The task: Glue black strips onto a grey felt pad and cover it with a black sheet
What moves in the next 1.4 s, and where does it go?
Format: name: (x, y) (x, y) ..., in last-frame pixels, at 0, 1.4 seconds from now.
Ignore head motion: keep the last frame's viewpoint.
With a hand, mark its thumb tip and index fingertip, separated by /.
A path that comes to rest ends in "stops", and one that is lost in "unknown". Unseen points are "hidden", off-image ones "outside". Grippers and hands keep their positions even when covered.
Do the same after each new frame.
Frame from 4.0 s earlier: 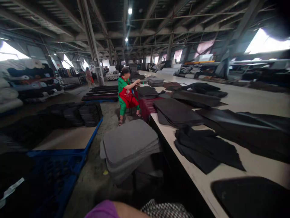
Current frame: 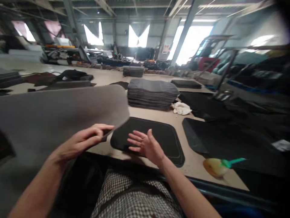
grey felt pad: (59, 118) (106, 150)
left hand: (107, 140)/(106, 143) (74, 159)/(67, 161)
right hand: (148, 130)/(133, 134) (137, 148)/(135, 143)

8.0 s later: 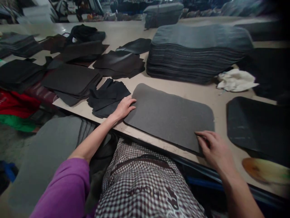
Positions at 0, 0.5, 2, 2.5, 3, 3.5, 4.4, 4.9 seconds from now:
glue bottle with green nozzle: (265, 171) (265, 171) (265, 171) (222, 147) (183, 125) (146, 104) (142, 102) (151, 89)
left hand: (134, 108)/(136, 102) (141, 109)/(143, 100) (174, 111)/(174, 98) (175, 119)/(175, 107) (161, 120)/(160, 110) stops
right hand: (198, 138)/(196, 135) (206, 136)/(204, 135) unknown

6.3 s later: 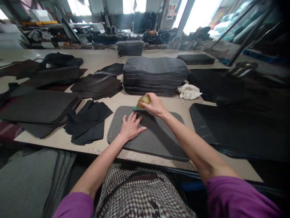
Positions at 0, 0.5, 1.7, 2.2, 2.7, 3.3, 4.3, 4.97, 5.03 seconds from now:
glue bottle with green nozzle: (144, 101) (180, 106) (130, 133) (176, 142) (190, 139) (205, 134) hidden hidden hidden
left hand: (146, 128)/(142, 117) (145, 128)/(142, 117) (113, 135)/(114, 132) (113, 135)/(113, 131) (114, 132)/(113, 130) (152, 134)/(151, 127) (118, 124)/(119, 120) (88, 115)/(88, 113) (85, 111)/(85, 110)
right hand: (141, 103)/(144, 97) (180, 107)/(185, 104) (124, 142)/(128, 131) (178, 152)/(179, 140) unknown

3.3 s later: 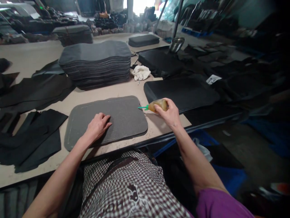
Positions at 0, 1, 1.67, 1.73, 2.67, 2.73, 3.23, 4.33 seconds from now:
glue bottle with green nozzle: (158, 106) hidden hidden hidden (179, 119) stops
black fabric strip: hidden hidden (18, 130) (15, 129) (124, 135) (127, 135) (125, 123) (124, 117)
left hand: (111, 123)/(110, 117) (71, 128)/(72, 122) (26, 132)/(28, 130) (15, 130)/(17, 128) (112, 112)/(111, 117) (114, 110)/(112, 116) (119, 102)/(118, 102) (119, 100)/(118, 100)

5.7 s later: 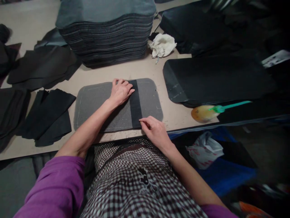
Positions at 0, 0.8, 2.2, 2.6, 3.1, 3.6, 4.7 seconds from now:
left hand: (134, 90)/(132, 89) (132, 82)/(131, 81) (131, 81)/(130, 82) (131, 81)/(130, 82) (131, 81)/(130, 81) (131, 82)/(130, 80) (129, 84)/(132, 86)

